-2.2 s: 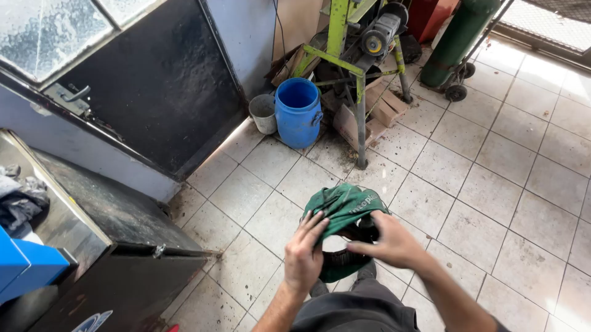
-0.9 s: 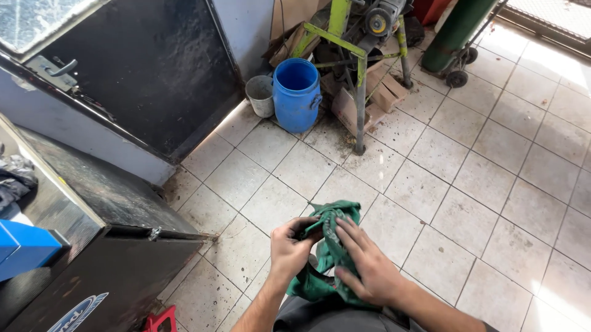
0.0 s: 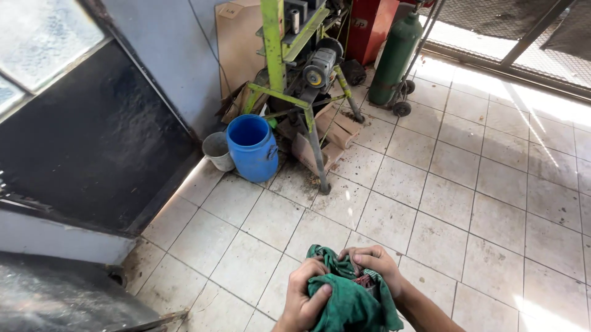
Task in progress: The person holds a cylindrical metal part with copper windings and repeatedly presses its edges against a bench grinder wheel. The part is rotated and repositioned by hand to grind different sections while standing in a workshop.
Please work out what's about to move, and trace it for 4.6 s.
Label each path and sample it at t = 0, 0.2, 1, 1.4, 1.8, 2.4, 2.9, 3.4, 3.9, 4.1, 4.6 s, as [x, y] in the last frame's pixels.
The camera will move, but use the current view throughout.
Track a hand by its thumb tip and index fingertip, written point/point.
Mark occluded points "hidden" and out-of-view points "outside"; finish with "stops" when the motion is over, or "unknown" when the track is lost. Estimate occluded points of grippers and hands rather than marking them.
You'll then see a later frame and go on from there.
green cloth rag: [349, 297] [380, 275] [399, 172] [425, 125] [425, 102] [420, 37] [343, 24] [301, 23] stops
ring-shaped metal stator with copper windings: [362, 279] [377, 251] [422, 166] [403, 130] [408, 102] [362, 119] [363, 155] [359, 160] [350, 146] [349, 135] [347, 127]
left hand: [331, 289]/[328, 284] [364, 251]/[353, 270] [365, 147]/[367, 163] [378, 97]/[375, 98] [398, 86]/[397, 97] [353, 117]/[358, 128] [349, 162]/[354, 168] [343, 164]/[347, 170] [344, 153]/[345, 151] [343, 141]/[345, 138] [342, 130]/[345, 129]
right hand: [353, 260]/[362, 277] [381, 239]/[396, 260] [424, 152]/[431, 170] [414, 107]/[421, 115] [403, 85]/[402, 97] [415, 25]/[395, 35] [345, 10]/[336, 18] [304, 18]/[305, 22] [332, 110]/[328, 109] [334, 112]/[329, 110] [334, 107]/[328, 103]

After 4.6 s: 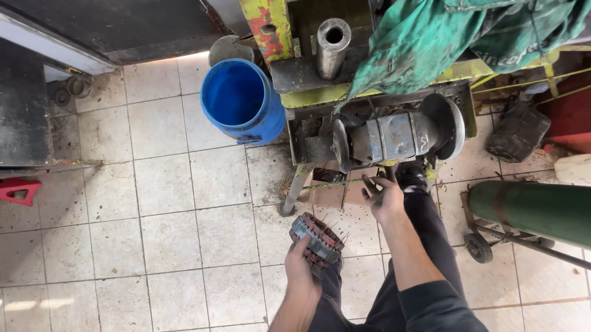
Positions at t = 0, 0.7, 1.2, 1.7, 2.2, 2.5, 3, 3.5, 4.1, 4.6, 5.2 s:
ring-shaped metal stator with copper windings: [317, 240] [356, 232] [356, 242] [354, 235] [334, 222] [334, 221] [339, 211] [336, 211] [336, 211] [336, 212] [348, 217]
left hand: [305, 237]/[314, 238] [350, 224]/[343, 207] [349, 223]/[352, 222] [344, 207]/[349, 206] [329, 195]/[327, 192] [332, 196]/[328, 192] [338, 185]/[331, 182] [336, 186]/[327, 183] [336, 184]/[328, 183] [335, 185]/[326, 185] [339, 198]/[339, 190]
right hand: [376, 181]/[388, 162] [370, 214]/[356, 219] [367, 218]/[352, 225] [368, 219]/[343, 224] [351, 225]/[339, 214] [349, 228]/[337, 215] [353, 208]/[347, 205] [349, 209]/[344, 207] [348, 211]/[342, 208] [351, 209]/[345, 207] [362, 218]/[357, 213]

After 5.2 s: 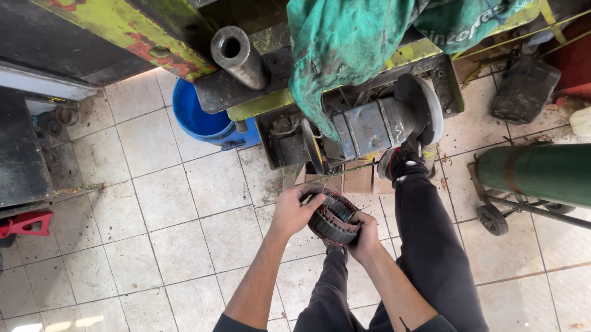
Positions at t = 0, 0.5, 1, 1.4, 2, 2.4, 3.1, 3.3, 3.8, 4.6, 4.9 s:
ring-shaped metal stator with copper windings: [334, 218] [340, 220] [335, 219] [331, 215] [321, 205] [320, 206] [323, 206] [324, 206] [330, 213] [350, 227] [349, 222]
left hand: [322, 199]/[323, 188] [322, 196]/[324, 191] [324, 196]/[326, 188] [324, 192]/[321, 190] [315, 183]/[315, 180] [315, 183]/[315, 180] [317, 180]/[317, 178] [317, 182]/[317, 179] [319, 193]/[319, 190] [345, 204]/[346, 205] [344, 207]/[343, 206]
right hand: [349, 218]/[345, 211] [355, 218]/[348, 208] [346, 212]/[335, 203] [342, 212]/[333, 207] [335, 199]/[327, 200] [332, 200]/[326, 199] [337, 202]/[327, 196] [337, 203]/[328, 198] [342, 204]/[332, 202] [351, 202]/[339, 212] [362, 204]/[343, 211]

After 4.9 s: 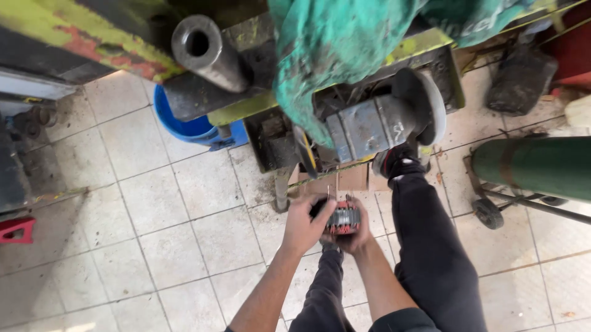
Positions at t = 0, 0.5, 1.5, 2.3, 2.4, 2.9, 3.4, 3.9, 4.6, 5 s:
ring-shaped metal stator with copper windings: [340, 218] [331, 217] [323, 207] [302, 190] [302, 190] [301, 187] [298, 186] [304, 189] [307, 166] [324, 202]
left hand: [334, 204]/[333, 203] [342, 248]/[325, 219] [324, 197]/[316, 193] [304, 180]/[301, 181] [304, 180]/[300, 179] [304, 177]/[302, 177] [305, 177]/[301, 178] [308, 183]/[303, 184] [310, 176]/[306, 165] [321, 196]/[319, 192]
right hand: [353, 197]/[333, 205] [340, 210]/[335, 195] [329, 187]/[320, 201] [312, 177]/[293, 182] [312, 177]/[293, 182] [311, 175]/[297, 181] [309, 174]/[298, 182] [316, 172]/[304, 185] unknown

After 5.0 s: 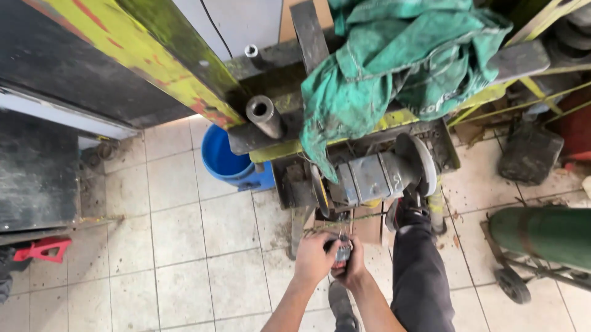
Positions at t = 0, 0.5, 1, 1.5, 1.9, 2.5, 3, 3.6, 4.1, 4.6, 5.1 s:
ring-shaped metal stator with copper windings: [339, 252] [318, 239] [314, 236] [327, 256] [346, 260] [351, 263] [366, 252] [363, 242] stops
left hand: [336, 243]/[335, 240] [326, 233]/[323, 233] [323, 233]/[319, 232] [327, 250]/[323, 244] [340, 254]/[336, 250] [319, 250]/[323, 248] [338, 238]/[339, 239] [338, 226]/[338, 228] stops
right hand: [348, 234]/[341, 248] [333, 229]/[324, 240] [326, 223]/[318, 234] [332, 233]/[324, 246] [361, 243]/[359, 254] [391, 268]/[384, 269] [396, 229]/[385, 234] [390, 225]/[378, 227] [389, 223]/[375, 227] [386, 221]/[369, 224] [384, 221]/[367, 225]

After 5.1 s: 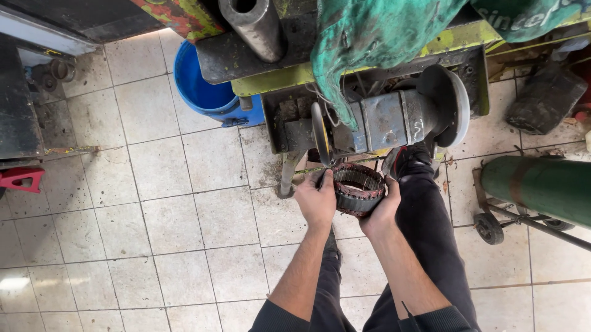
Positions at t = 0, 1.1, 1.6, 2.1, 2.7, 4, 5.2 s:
ring-shaped metal stator with copper windings: [356, 189] [352, 189] [349, 193] [346, 194] [347, 196] [328, 190] [327, 189]
left hand: [329, 171]/[328, 171] [326, 174]/[324, 172] [326, 182]/[322, 179] [320, 179]/[311, 173] [324, 182]/[321, 175] [319, 174]/[317, 174] [316, 178]/[313, 179]
right hand: [388, 168]/[367, 172] [379, 167]/[364, 178] [376, 168]/[361, 177] [372, 170]/[354, 178] [374, 173]/[348, 178] [346, 179]/[325, 183] [349, 180]/[328, 189]

